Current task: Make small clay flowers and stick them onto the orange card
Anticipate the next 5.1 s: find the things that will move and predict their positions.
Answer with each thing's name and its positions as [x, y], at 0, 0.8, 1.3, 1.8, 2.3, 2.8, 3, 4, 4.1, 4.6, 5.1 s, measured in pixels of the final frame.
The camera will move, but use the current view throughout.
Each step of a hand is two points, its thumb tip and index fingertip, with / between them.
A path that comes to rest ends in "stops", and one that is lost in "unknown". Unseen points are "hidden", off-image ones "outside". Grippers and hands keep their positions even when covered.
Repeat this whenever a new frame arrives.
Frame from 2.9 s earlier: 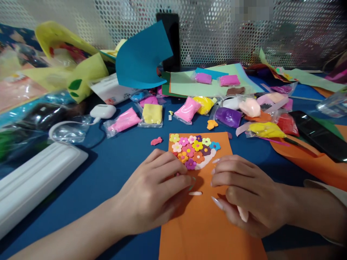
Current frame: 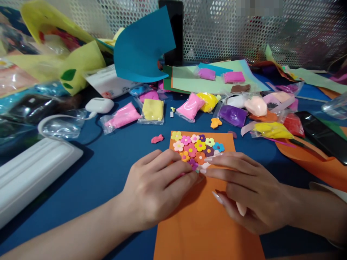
pale pink clay lump: [241, 209] [236, 208] [229, 213] [219, 209] [220, 209] [220, 210] [215, 209] [223, 214] [220, 213] [222, 213] [233, 210]
small pale pink clay strip: [201, 170] [199, 173] hidden hidden hidden hidden hidden hidden hidden hidden [190, 173]
left hand: [192, 174]/[195, 178] [190, 179]/[191, 182] [181, 183]/[188, 174] [196, 206]/[192, 146] [197, 206]/[193, 148] [197, 206]/[194, 150] [196, 206]/[194, 150] [198, 207]/[193, 150] [198, 207]/[193, 149] [198, 207]/[193, 149] [189, 179]/[194, 151]
right hand: [220, 193]/[215, 193] [216, 199]/[211, 193] [216, 221]/[218, 207] [212, 247]/[210, 202] [208, 233]/[210, 201] [208, 235]/[208, 202] [204, 238]/[208, 202] [205, 235]/[215, 208] [204, 249]/[215, 209] [205, 240]/[214, 208] [209, 217]/[226, 211]

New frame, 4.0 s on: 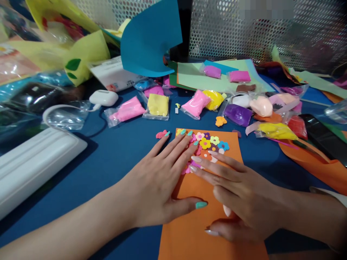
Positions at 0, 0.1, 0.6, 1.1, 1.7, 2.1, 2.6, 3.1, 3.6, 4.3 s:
orange card with clay flowers: [210, 196] [210, 196] [210, 196] [210, 196] [210, 196] [210, 196] [210, 196] [210, 196] [218, 193] [219, 194]
pale pink clay lump: [227, 210] [224, 210] [227, 210] [238, 207] [233, 207] [250, 202] [257, 167] [259, 167] [266, 159] [258, 154]
left hand: [203, 203]/[198, 147] [203, 203]/[198, 146] [202, 202]/[198, 146] [194, 175]/[199, 148] [190, 165]/[199, 144] [191, 166]/[204, 146] [188, 187]/[208, 173] [197, 202]/[211, 169] [205, 207]/[219, 166] [206, 216]/[216, 169]
right hand: [210, 230]/[219, 205] [208, 243]/[218, 206] [210, 235]/[218, 204] [215, 213]/[230, 207] [212, 213]/[217, 194] [227, 201]/[243, 206] [235, 170]/[251, 178] [237, 168]/[250, 177] [265, 153]/[257, 173] [261, 150]/[251, 166]

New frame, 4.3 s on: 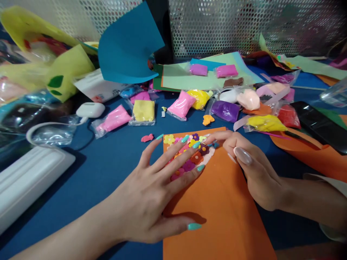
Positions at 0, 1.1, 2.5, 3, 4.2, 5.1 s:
pale pink clay lump: [236, 152] [240, 150] [220, 150] [222, 149] hidden [212, 139]
left hand: [195, 219]/[202, 170] [188, 218]/[200, 163] [225, 197]/[219, 156] [225, 206]/[220, 155] [195, 189]/[198, 164] [164, 152]/[163, 151]
right hand: [236, 148]/[233, 164] [218, 171]/[231, 157] [208, 188]/[208, 143] [209, 188]/[207, 140] [159, 197]/[203, 198] [197, 138]/[192, 138]

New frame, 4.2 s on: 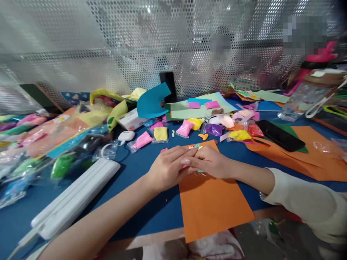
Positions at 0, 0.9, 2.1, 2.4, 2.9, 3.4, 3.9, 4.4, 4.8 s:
orange card with clay flowers: [207, 182] [207, 182] [207, 182] [209, 185] [219, 203] [215, 202] stops
pale pink clay lump: hidden [204, 145] hidden hidden hidden hidden hidden hidden [203, 155]
tiny pale pink clay piece: hidden hidden hidden hidden hidden hidden [181, 154] [183, 164] [183, 161]
left hand: [196, 164]/[196, 154] [178, 154]/[177, 154] [172, 149]/[177, 147] [174, 151]/[178, 151] [184, 162]/[185, 162] [190, 167]/[189, 163] [177, 155]/[183, 153] [182, 161]/[184, 162] [182, 164]/[182, 168]
right hand: [182, 159]/[201, 173] [195, 145]/[193, 146] [197, 143]/[197, 149] [193, 145]/[196, 154] [186, 157]/[191, 164] [186, 158]/[196, 171] [195, 142]/[198, 150] [194, 149]/[203, 157] [191, 154]/[200, 160]

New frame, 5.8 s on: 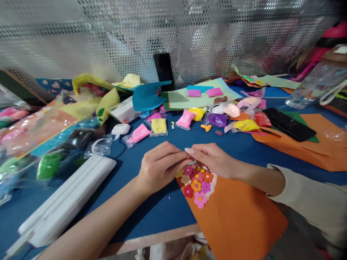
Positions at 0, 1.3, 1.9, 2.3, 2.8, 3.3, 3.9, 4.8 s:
tiny pale pink clay piece: hidden [181, 152] [183, 151] [185, 159] hidden hidden hidden hidden
left hand: [190, 160]/[190, 158] [180, 150]/[181, 149] [181, 154]/[186, 149] [180, 159]/[191, 158] [179, 167]/[190, 162] [174, 176]/[192, 164] [178, 182]/[191, 169] [184, 183]/[192, 161]
right hand: [186, 149]/[200, 161] [203, 127]/[216, 138] [201, 133]/[197, 132] [199, 143]/[192, 147] [199, 143]/[191, 148] stops

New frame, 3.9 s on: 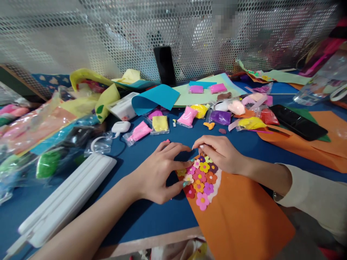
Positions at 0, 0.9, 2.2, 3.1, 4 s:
orange card with clay flowers: [227, 200] [227, 200] [227, 200] [232, 218] [209, 203]
left hand: [180, 182]/[193, 169] [186, 184]/[194, 161] [182, 159]/[182, 162] [190, 173]/[193, 170] [185, 159]/[179, 167]
right hand: [201, 144]/[193, 149] [201, 145]/[193, 150] [199, 145]/[191, 149] [190, 153]/[196, 162] [195, 153]/[202, 157]

